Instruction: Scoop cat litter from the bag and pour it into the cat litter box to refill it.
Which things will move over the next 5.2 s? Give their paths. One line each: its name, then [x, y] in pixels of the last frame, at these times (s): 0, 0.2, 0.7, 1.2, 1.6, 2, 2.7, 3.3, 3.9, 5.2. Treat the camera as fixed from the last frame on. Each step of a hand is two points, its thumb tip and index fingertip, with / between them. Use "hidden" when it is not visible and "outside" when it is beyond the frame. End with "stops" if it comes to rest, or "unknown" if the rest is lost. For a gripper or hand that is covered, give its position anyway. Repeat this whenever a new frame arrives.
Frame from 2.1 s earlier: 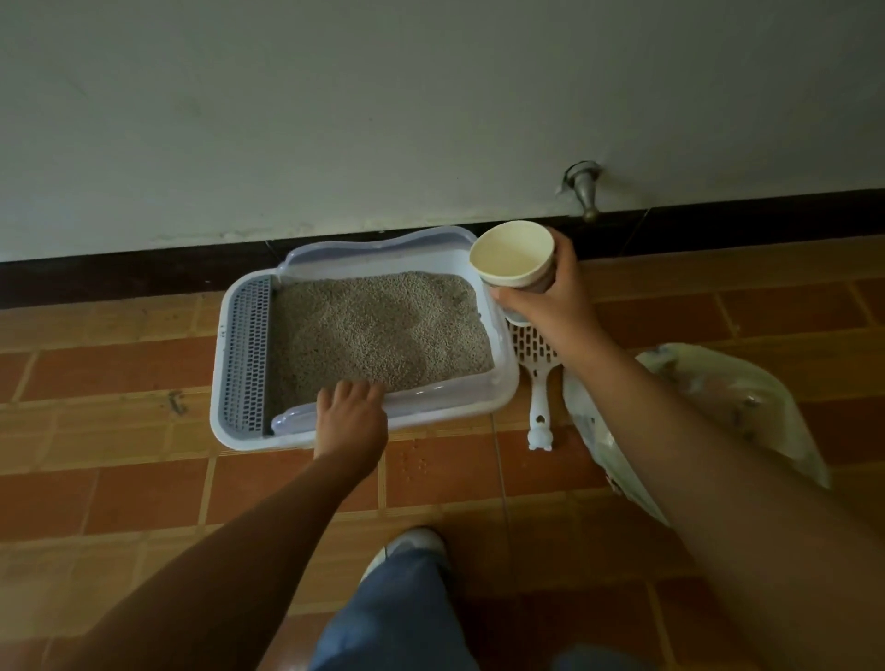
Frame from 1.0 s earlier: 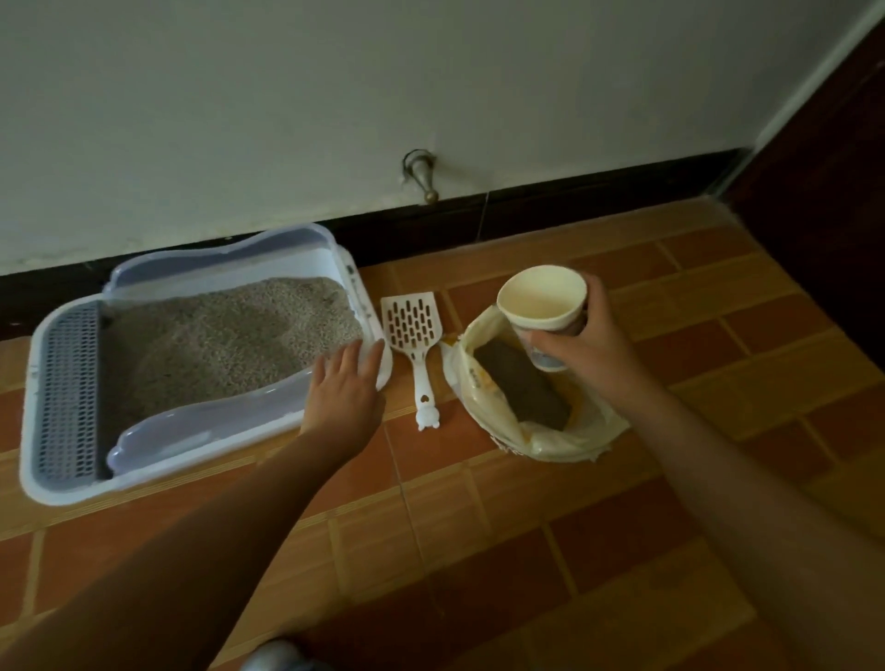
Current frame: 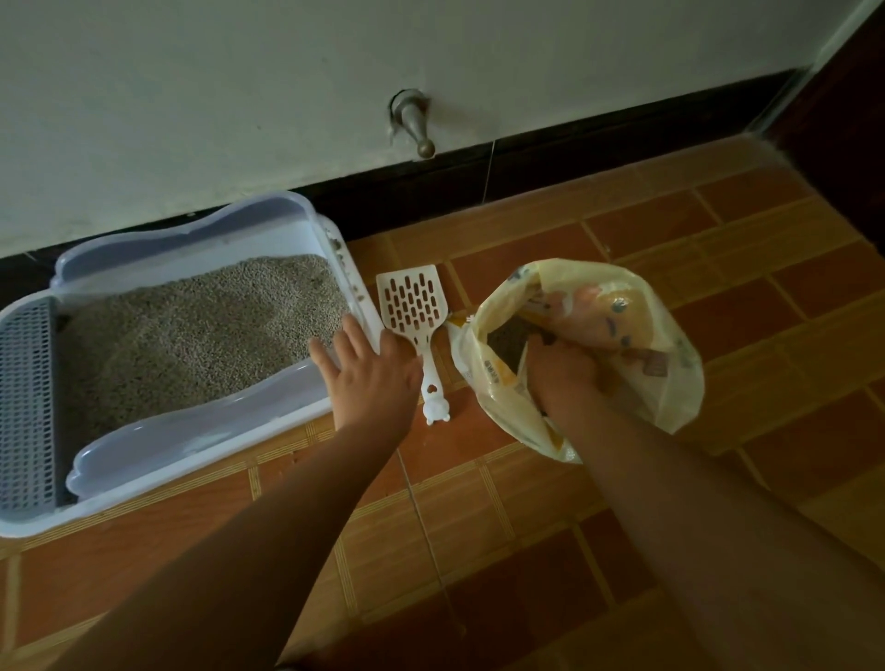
white paper cup: [527, 362] [513, 358] [511, 352] [510, 345] [541, 355] [527, 293] [264, 290] [226, 312] [230, 306] [237, 287]
left hand: [414, 352]/[382, 335] [406, 374]/[378, 361] [406, 377]/[378, 359] [420, 365]/[383, 344] [409, 367]/[376, 305] [359, 391]/[330, 322] [207, 430]/[188, 378] [199, 422]/[192, 383] [205, 433]/[204, 406] [213, 424]/[191, 380]
right hand: [538, 381]/[538, 332] [520, 372]/[525, 335] [485, 370]/[506, 329] [480, 371]/[522, 309] [503, 376]/[565, 294] [497, 322]/[557, 240] [266, 332]/[280, 247] [254, 338]/[210, 277] [267, 323]/[206, 277] [236, 325]/[260, 246]

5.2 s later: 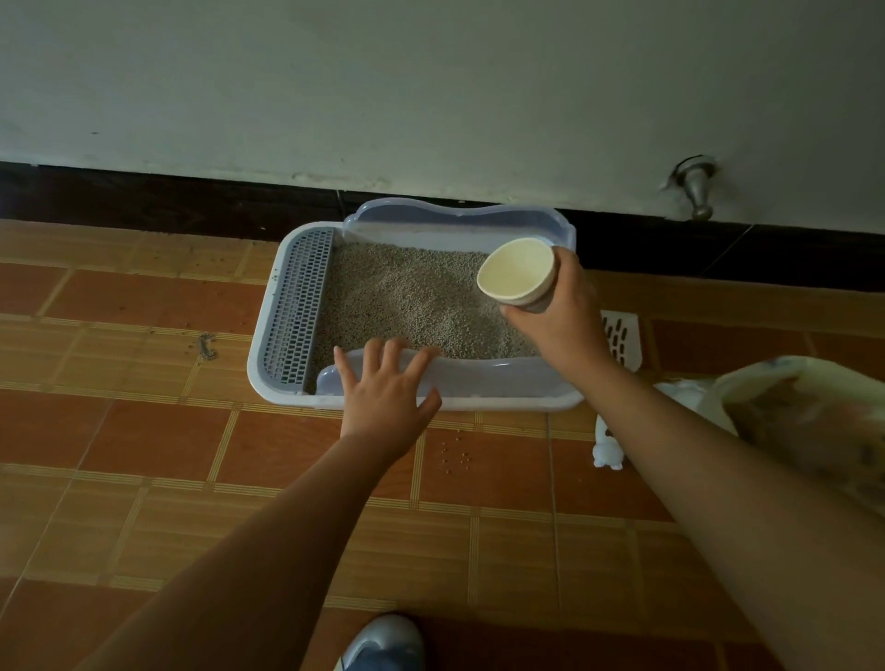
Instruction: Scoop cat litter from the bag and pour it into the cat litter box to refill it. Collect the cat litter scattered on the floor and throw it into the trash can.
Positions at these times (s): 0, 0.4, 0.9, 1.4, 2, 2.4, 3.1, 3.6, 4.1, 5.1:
white paper cup: [520, 277] [678, 262] outside [784, 455] [745, 445] [773, 457] hidden hidden hidden hidden
left hand: [439, 379]/[432, 335] [474, 384]/[460, 337] [570, 405]/[548, 334] [563, 407]/[549, 333] [561, 408]/[552, 331] [543, 401]/[545, 336] [365, 410]/[379, 342] [348, 419]/[365, 344] [338, 468]/[340, 415] [351, 495]/[334, 437]
right hand: [497, 306]/[543, 250] [627, 288]/[712, 233] [828, 420]/outside [733, 470]/[846, 398] [741, 473]/[761, 437] [858, 395]/[845, 388] [577, 394]/[576, 407] [486, 456]/[482, 427] [458, 476]/[471, 424] [442, 493]/[468, 435]

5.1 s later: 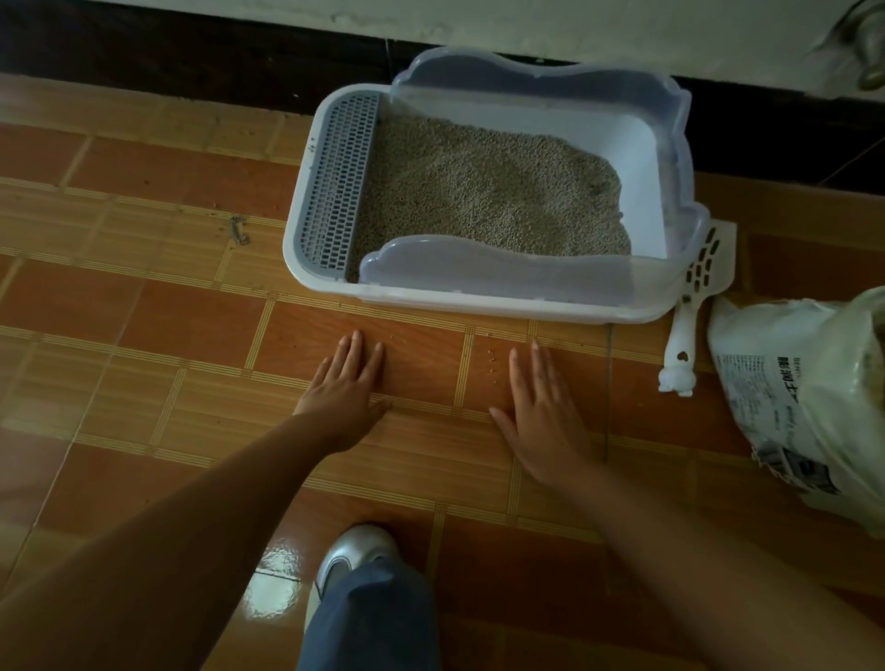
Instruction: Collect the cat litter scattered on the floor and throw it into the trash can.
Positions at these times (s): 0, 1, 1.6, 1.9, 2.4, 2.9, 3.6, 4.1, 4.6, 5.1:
left hand: [392, 396]/[375, 336] [386, 404]/[378, 338] [385, 397]/[364, 334] [327, 364]/[291, 306] [297, 351]/[235, 311] [298, 353]/[236, 312] [297, 351]/[234, 311] [261, 331]/[232, 297] [251, 330]/[234, 294] [237, 335]/[219, 295]
right hand: [490, 402]/[523, 345] [450, 397]/[487, 344] [415, 370]/[452, 326] [407, 370]/[447, 326] [370, 360]/[412, 318] [426, 352]/[470, 327] [325, 357]/[380, 323] [279, 332]/[314, 287] [317, 337]/[329, 293] [296, 363]/[321, 309]

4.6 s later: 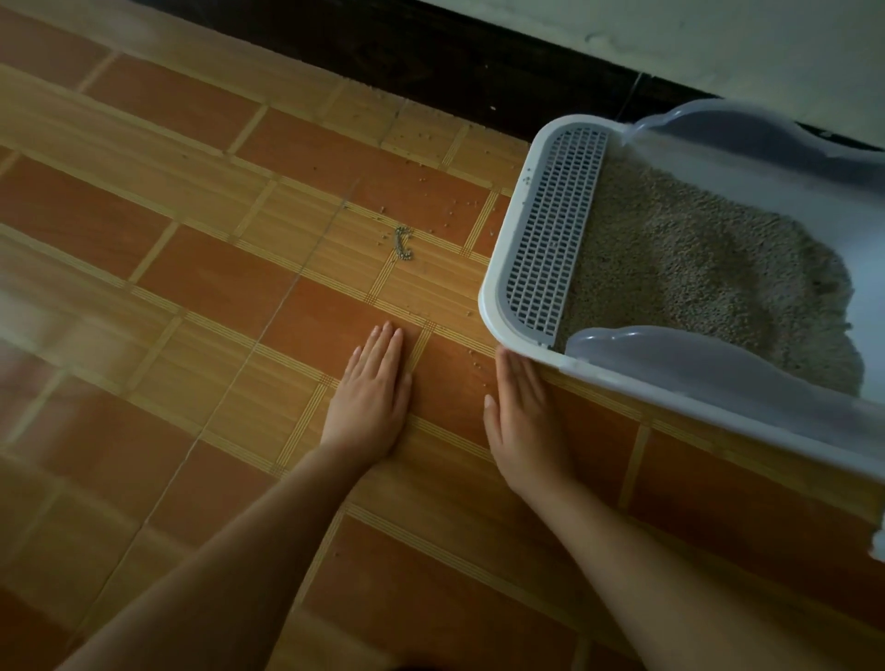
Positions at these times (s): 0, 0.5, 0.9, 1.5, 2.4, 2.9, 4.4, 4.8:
small clump of gray litter granules: [401, 244] [401, 244] [401, 244] [401, 244] hidden hidden [414, 288] [412, 287]
left hand: [410, 364]/[396, 317] [391, 364]/[380, 314] [363, 324]/[345, 282] [367, 263]/[356, 220] [368, 266]/[358, 223] [370, 265]/[361, 223] [382, 300]/[399, 256] [356, 301]/[354, 261]
right hand: [484, 393]/[500, 342] [452, 414]/[489, 359] [415, 356]/[463, 312] [404, 253]/[432, 214] [379, 260]/[389, 223] [375, 249]/[377, 215] [417, 320]/[445, 262] [416, 329]/[457, 281]

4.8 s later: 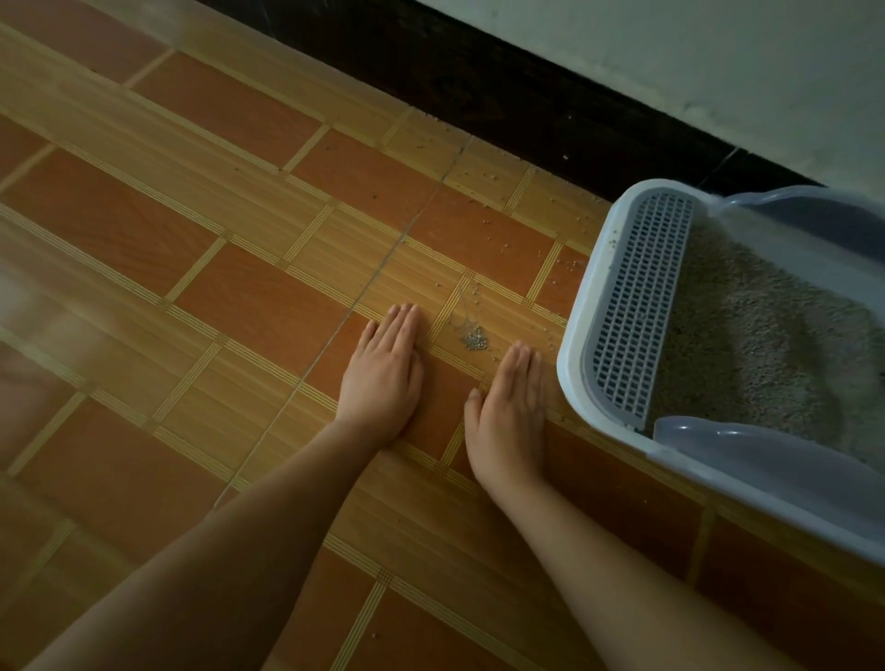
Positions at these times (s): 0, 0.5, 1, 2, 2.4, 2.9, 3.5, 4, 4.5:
left hand: [415, 347]/[412, 301] [414, 337]/[411, 292] [415, 344]/[410, 294] [420, 345]/[414, 296] [406, 332]/[410, 286] [410, 333]/[413, 294] [407, 333]/[411, 294] [415, 338]/[411, 294] [421, 360]/[414, 310]
right hand: [474, 383]/[523, 337] [450, 360]/[487, 306] [475, 375]/[518, 328] [455, 345]/[497, 301] [521, 287]/[563, 264] [522, 269]/[557, 242] [487, 265]/[499, 239] [480, 314]/[471, 285] [490, 349]/[495, 303]

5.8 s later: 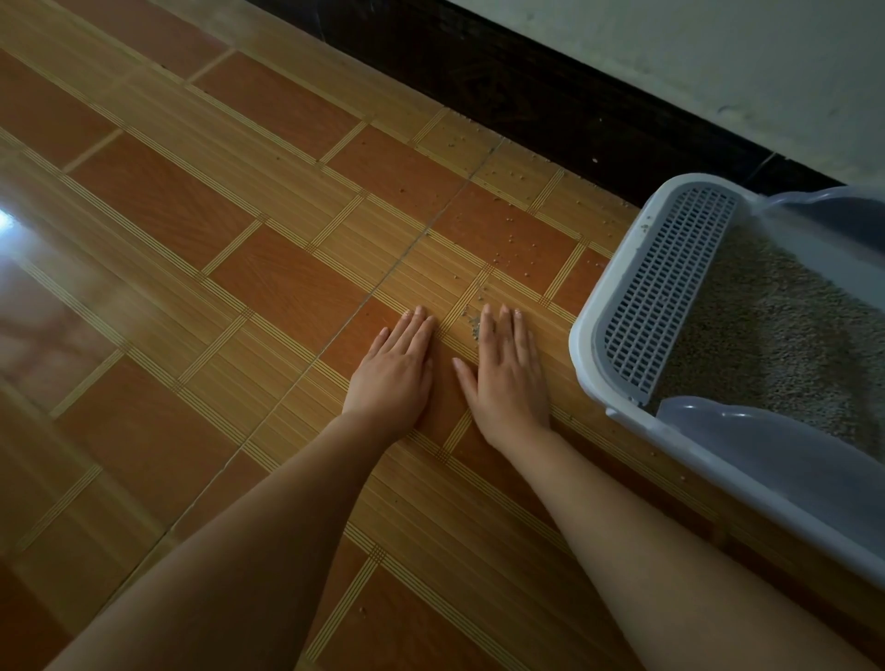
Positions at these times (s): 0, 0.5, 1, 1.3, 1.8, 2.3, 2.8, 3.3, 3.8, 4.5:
small clump of gray litter granules: [476, 328] [479, 329] [482, 330] [484, 330] [484, 330] [480, 324] [478, 319] hidden hidden [369, 365]
left hand: [431, 349]/[429, 302] [432, 350]/[429, 304] [430, 351]/[428, 304] [424, 348]/[428, 304] [428, 350]/[428, 304] [428, 351]/[428, 304] [416, 331]/[414, 294] [391, 325]/[430, 314] [382, 339]/[404, 334] [373, 330]/[406, 317]
right hand: [456, 356]/[490, 301] [458, 330]/[471, 281] [468, 351]/[465, 320] [483, 344]/[519, 306] [469, 334]/[517, 322] [473, 318]/[504, 319] [484, 319]/[500, 315] [396, 329]/[406, 331] [389, 323]/[394, 327] [476, 355]/[471, 327]

